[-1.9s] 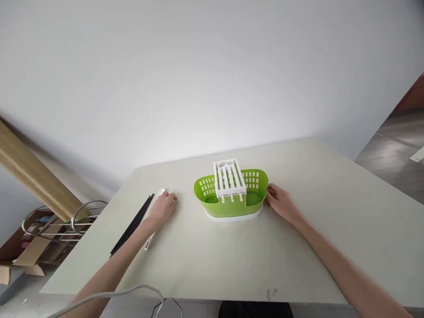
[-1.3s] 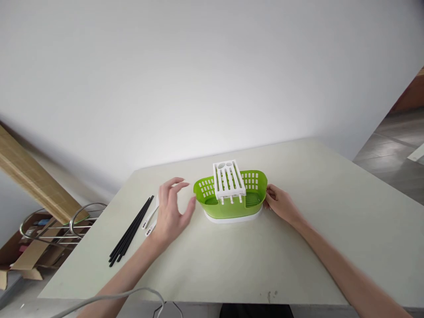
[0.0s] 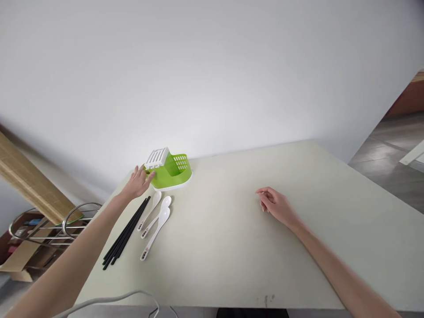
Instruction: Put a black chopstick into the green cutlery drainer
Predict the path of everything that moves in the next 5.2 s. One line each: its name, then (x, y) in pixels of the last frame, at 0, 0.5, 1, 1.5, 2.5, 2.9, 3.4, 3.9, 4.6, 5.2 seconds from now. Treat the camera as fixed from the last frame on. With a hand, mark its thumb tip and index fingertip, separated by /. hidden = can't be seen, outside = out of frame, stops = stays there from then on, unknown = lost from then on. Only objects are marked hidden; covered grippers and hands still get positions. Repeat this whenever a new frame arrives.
left hand: (155, 172)/(152, 173) (182, 185)/(182, 174) (217, 188)/(212, 199) (223, 203)/(213, 205) (223, 203)/(215, 204) (223, 203)/(215, 205) (222, 204)/(215, 206) (222, 205)/(216, 207) stops
right hand: (259, 193)/(257, 196) (258, 194)/(256, 196) (259, 194)/(256, 197) (256, 195)/(254, 198) (256, 198)/(254, 200) stops

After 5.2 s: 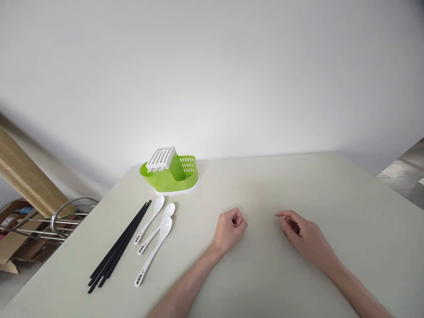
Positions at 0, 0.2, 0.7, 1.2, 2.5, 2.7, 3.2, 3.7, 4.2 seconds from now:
green cutlery drainer: (170, 172) (170, 172) (170, 172) (170, 172) (189, 177) (196, 178) (241, 195) (255, 203) (256, 206)
left hand: (243, 224)/(234, 226) (243, 224)/(235, 226) (243, 225)/(235, 226) (233, 214)/(233, 209) (215, 204)/(219, 203) (220, 207)/(224, 207) (257, 247)/(262, 249) (271, 266)/(270, 268) (272, 265)/(273, 269)
right hand: (281, 220)/(277, 220) (281, 220)/(277, 220) (281, 220)/(277, 220) (281, 220)/(277, 221) (281, 220)/(277, 221) (281, 220)/(277, 221) (287, 212)/(282, 211) (292, 210)/(284, 214) (289, 212)/(287, 218)

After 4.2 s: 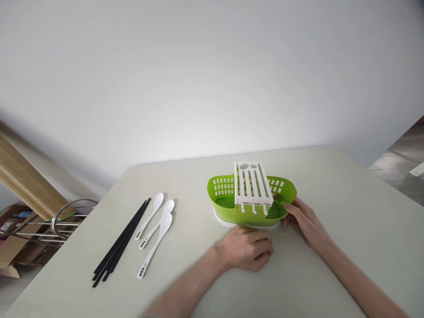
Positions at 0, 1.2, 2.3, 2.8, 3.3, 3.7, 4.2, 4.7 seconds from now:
green cutlery drainer: (251, 198) (246, 201) (246, 201) (247, 199) (246, 182) (244, 181) stops
bunch of three white spoons: (156, 230) (156, 230) (156, 228) (166, 231) (218, 247) (257, 253) (265, 253) (263, 252)
left hand: (267, 251)/(268, 255) (129, 220)/(123, 222) (166, 233)/(165, 205) (177, 228)/(176, 206) (216, 244)/(218, 221) (258, 260)/(263, 229) (274, 261)/(273, 233) (179, 223)/(174, 212)
right hand: (282, 202)/(281, 208) (304, 194)/(293, 199) (299, 195)/(293, 190) (267, 221)/(289, 184) (260, 204)/(284, 171) (267, 200)/(289, 170) (265, 202)/(282, 172) (266, 201)/(279, 173)

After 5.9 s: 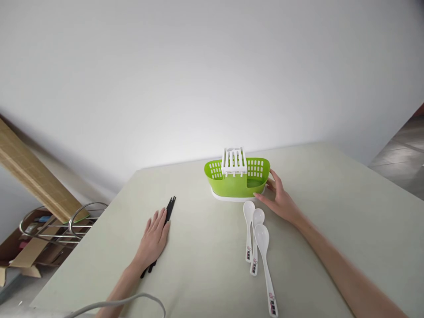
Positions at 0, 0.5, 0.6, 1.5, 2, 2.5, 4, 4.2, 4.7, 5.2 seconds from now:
bundle of black chopsticks: (160, 237) (202, 247) (208, 250) (212, 253) stops
left hand: (168, 225)/(167, 210) (208, 236)/(203, 215) (214, 238)/(209, 217) (188, 201)/(191, 201) (191, 203)/(191, 209) (196, 208)/(199, 214) (210, 217)/(205, 214) (211, 219)/(203, 216) stops
right hand: (256, 194)/(269, 169) (256, 194)/(269, 169) (256, 195)/(270, 169) (279, 190)/(273, 184) (277, 194)/(272, 194) stops

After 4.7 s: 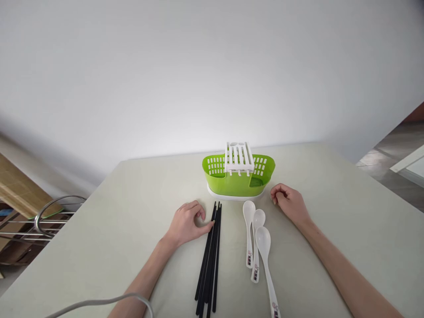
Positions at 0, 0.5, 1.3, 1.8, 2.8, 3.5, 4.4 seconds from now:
pair of black chopsticks: (206, 252) (205, 249) (196, 245) (176, 215) (174, 216) (153, 200) (157, 203)
left hand: (211, 222)/(201, 220) (208, 221)/(203, 219) (203, 217)/(200, 217) (187, 205)/(187, 207) (186, 202)/(186, 205) (151, 192)/(159, 200) (152, 194)/(163, 206)

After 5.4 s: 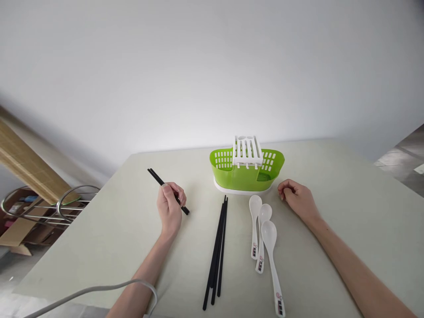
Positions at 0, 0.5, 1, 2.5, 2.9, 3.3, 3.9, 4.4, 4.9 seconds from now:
pair of black chopsticks: (168, 192) (172, 190) (183, 194) (243, 174) (205, 148) (189, 140) (208, 149) stops
left hand: (167, 185)/(178, 193) (171, 185)/(180, 194) (173, 173)/(185, 189) (241, 153)/(245, 163) (180, 126)/(192, 140) (176, 119)/(185, 135) (208, 135)/(210, 147) (209, 139)/(208, 152) (216, 209)/(208, 209)
right hand: (286, 192)/(280, 193) (285, 193)/(279, 193) (301, 186)/(312, 193) (272, 202)/(260, 209) (274, 200)/(255, 193) (275, 199)/(259, 191) (274, 194)/(261, 188) stops

